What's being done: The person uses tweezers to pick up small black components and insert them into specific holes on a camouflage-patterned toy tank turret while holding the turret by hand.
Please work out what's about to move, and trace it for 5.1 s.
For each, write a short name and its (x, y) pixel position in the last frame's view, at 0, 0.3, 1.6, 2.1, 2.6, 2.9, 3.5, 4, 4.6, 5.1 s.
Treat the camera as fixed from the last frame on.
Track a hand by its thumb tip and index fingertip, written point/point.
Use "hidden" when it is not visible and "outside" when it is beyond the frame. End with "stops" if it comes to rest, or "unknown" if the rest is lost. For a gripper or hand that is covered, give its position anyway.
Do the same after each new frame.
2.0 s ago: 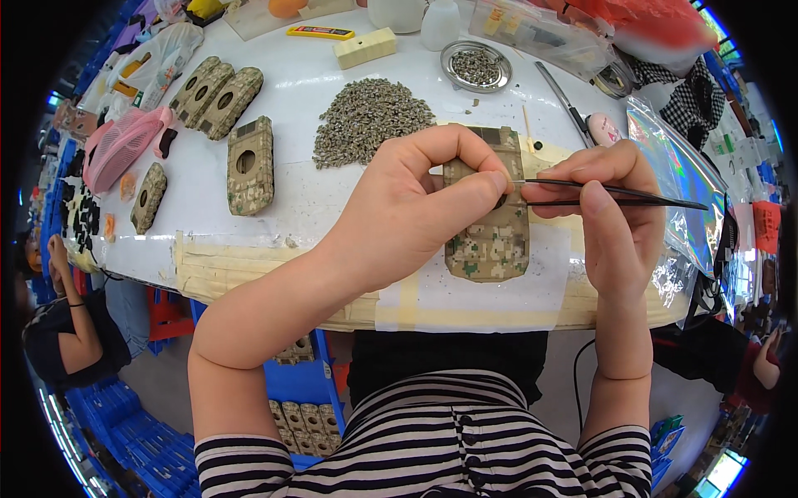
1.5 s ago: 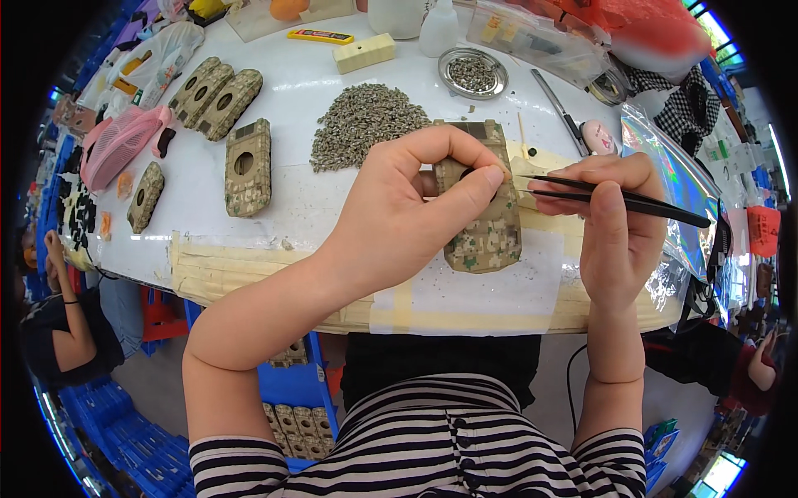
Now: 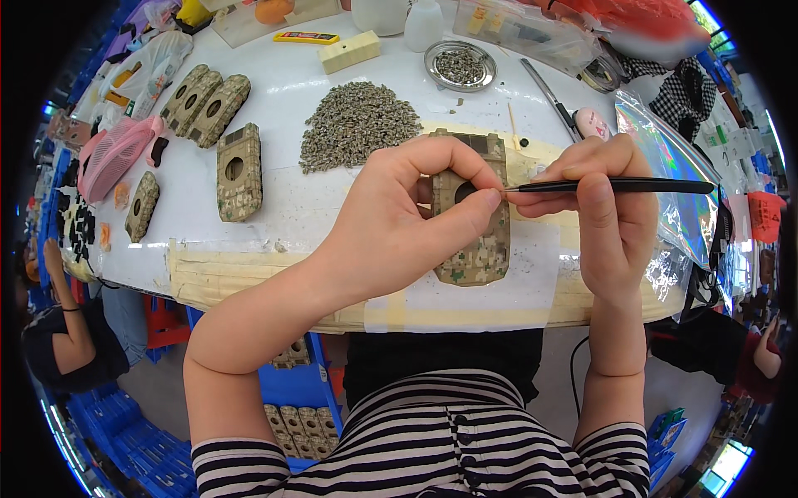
camouflage toy tank hull: (471, 207) (472, 207) (477, 202) (477, 198) (475, 198) (475, 200) (475, 201) (475, 199) (484, 238) (480, 232)
black tweezers: (612, 184) hidden (610, 214) (609, 225) (607, 231) (607, 232) (607, 222) (609, 221) (614, 253) (606, 264)
left hand: (481, 203)/(484, 196) (483, 204)/(487, 195) (463, 208)/(493, 181) (462, 204)/(473, 192) (462, 207)/(473, 197) (462, 208)/(473, 198) (458, 208)/(473, 200) (463, 206)/(474, 197) (491, 184)/(498, 224) (490, 189)/(489, 212)

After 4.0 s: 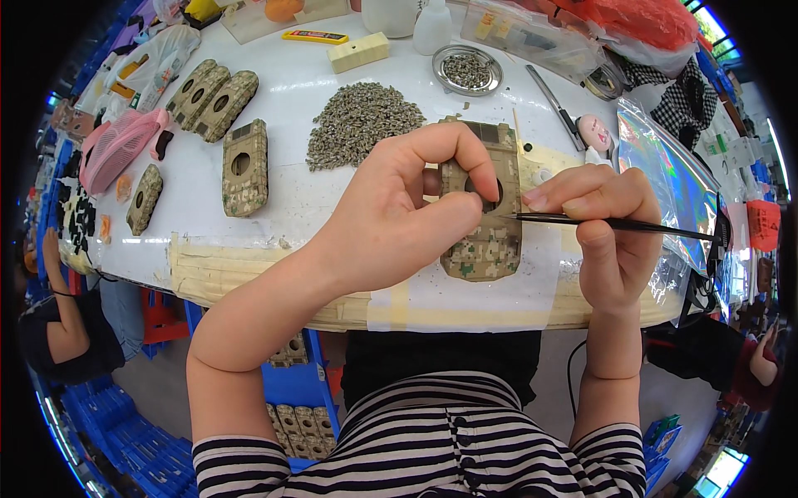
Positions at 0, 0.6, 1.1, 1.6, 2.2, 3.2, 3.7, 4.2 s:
camouflage toy tank hull: (481, 200) (490, 238) (486, 232) (491, 224) (492, 239) (486, 213) hidden hidden
black tweezers: (611, 224) (615, 254) (607, 265) (613, 258) (622, 192) (608, 176) stops
left hand: (470, 207)/(480, 198) (498, 186)/(504, 226) (496, 190)/(494, 214) (505, 186)/(505, 211) (515, 224)/(514, 230) (499, 194)/(509, 190) unknown
right hand: (574, 234)/(570, 209) (562, 277)/(583, 226) (535, 274)/(569, 229) (549, 266)/(580, 220) (625, 182)/(592, 184) (607, 161)/(577, 164) stops

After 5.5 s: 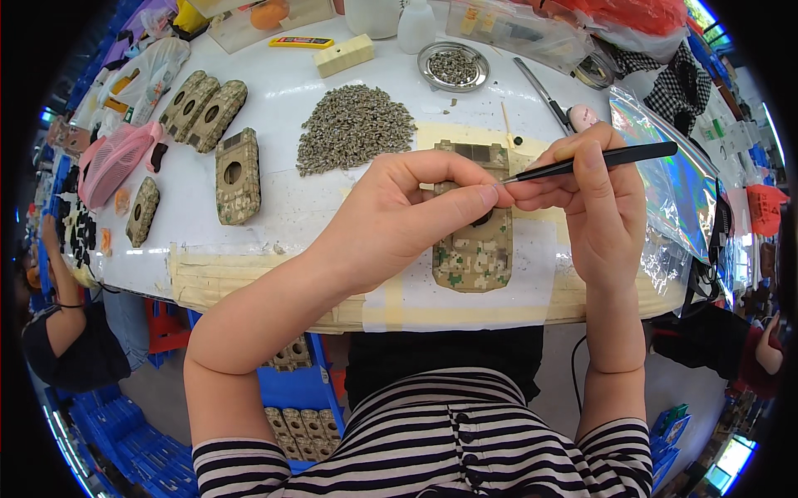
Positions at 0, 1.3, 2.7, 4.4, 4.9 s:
camouflage toy tank hull: (473, 215) (470, 216) hidden (474, 191) (474, 191)
black tweezers: (590, 162) (596, 167) (588, 222) stops
right hand: (591, 141)/(566, 159) (600, 150)/(571, 164) (543, 225)/(547, 206) (542, 226)/(543, 204) (548, 228)/(547, 205)

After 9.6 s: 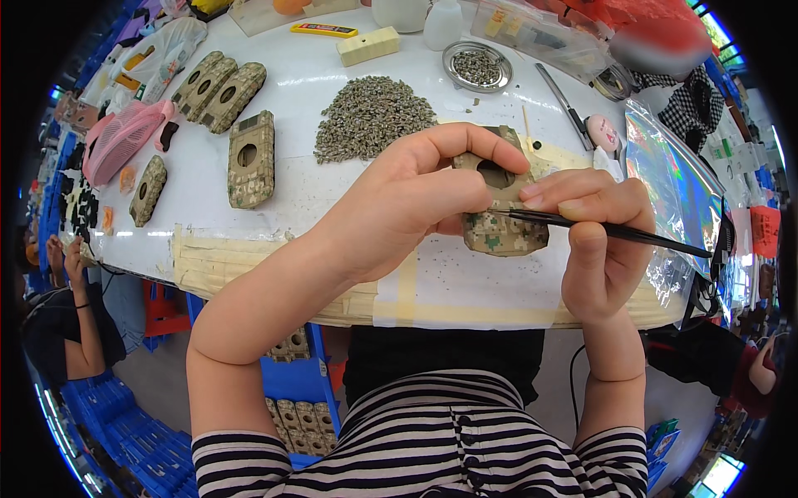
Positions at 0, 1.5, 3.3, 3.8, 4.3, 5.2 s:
camouflage toy tank hull: (500, 190) hidden (503, 191) (501, 191) (501, 189) (489, 175)
black tweezers: (603, 228) hidden (606, 227) (605, 225) (619, 225) (654, 246)

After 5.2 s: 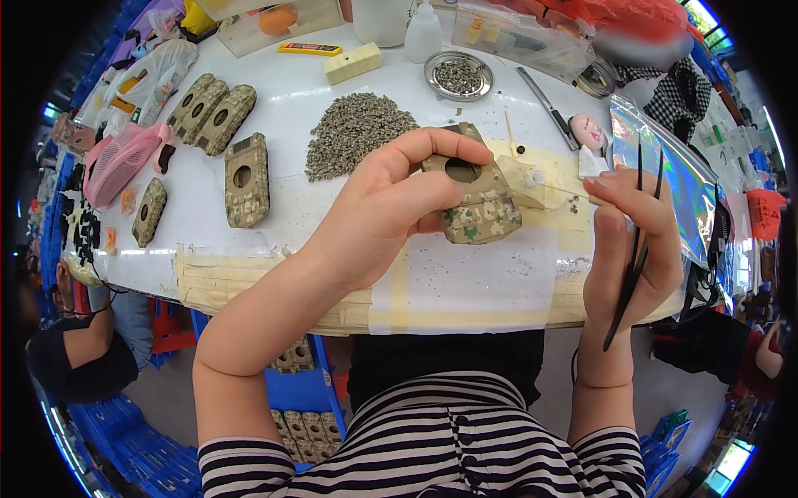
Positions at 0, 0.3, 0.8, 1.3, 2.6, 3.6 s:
black tweezers: (637, 243) (591, 222) (582, 223) (581, 223) (645, 233) (623, 212)
thin wooden applicator stick: (585, 197) (532, 200) (522, 201) (522, 201) (597, 184) (573, 180)
right hand: (585, 199)/(596, 183) (546, 193)/(540, 185) (533, 197)/(531, 188) (532, 196)/(529, 190) (603, 188)/(606, 180) (595, 173)/(584, 170)

